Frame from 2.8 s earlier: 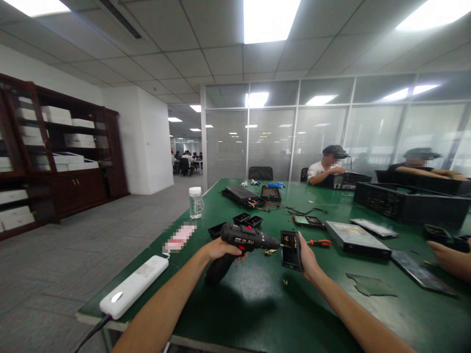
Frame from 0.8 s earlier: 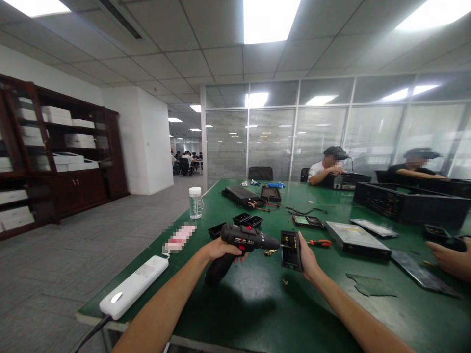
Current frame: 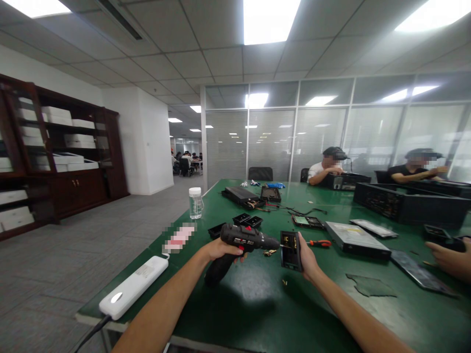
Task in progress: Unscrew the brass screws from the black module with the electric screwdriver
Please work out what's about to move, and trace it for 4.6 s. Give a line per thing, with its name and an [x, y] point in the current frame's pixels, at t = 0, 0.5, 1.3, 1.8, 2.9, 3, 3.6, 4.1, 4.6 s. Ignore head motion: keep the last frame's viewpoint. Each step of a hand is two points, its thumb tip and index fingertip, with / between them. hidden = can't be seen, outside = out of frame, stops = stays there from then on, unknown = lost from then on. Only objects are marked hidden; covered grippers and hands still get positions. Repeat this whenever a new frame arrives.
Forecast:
left hand: [242, 253]/[247, 253] [242, 250]/[247, 253] [242, 249]/[248, 252] [242, 250]/[248, 252] [242, 250]/[248, 252] [242, 250]/[248, 252] [242, 250]/[248, 252] [243, 252]/[248, 252] [240, 268]/[247, 247]

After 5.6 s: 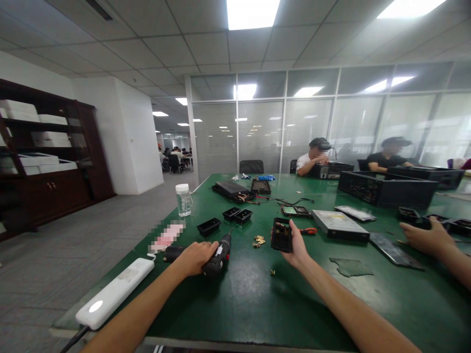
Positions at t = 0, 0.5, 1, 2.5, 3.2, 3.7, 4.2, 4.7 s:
black module with brass screws: [282, 235] [282, 234] [277, 234] [264, 235] [254, 224] [255, 224] [255, 225] [264, 228]
right hand: [291, 223]/[279, 225] [289, 225]/[278, 225] [285, 226]/[272, 224] [276, 237]/[270, 226] [274, 249]/[270, 241] [271, 247]/[271, 246] [271, 241]/[270, 239] [278, 228]/[269, 225]

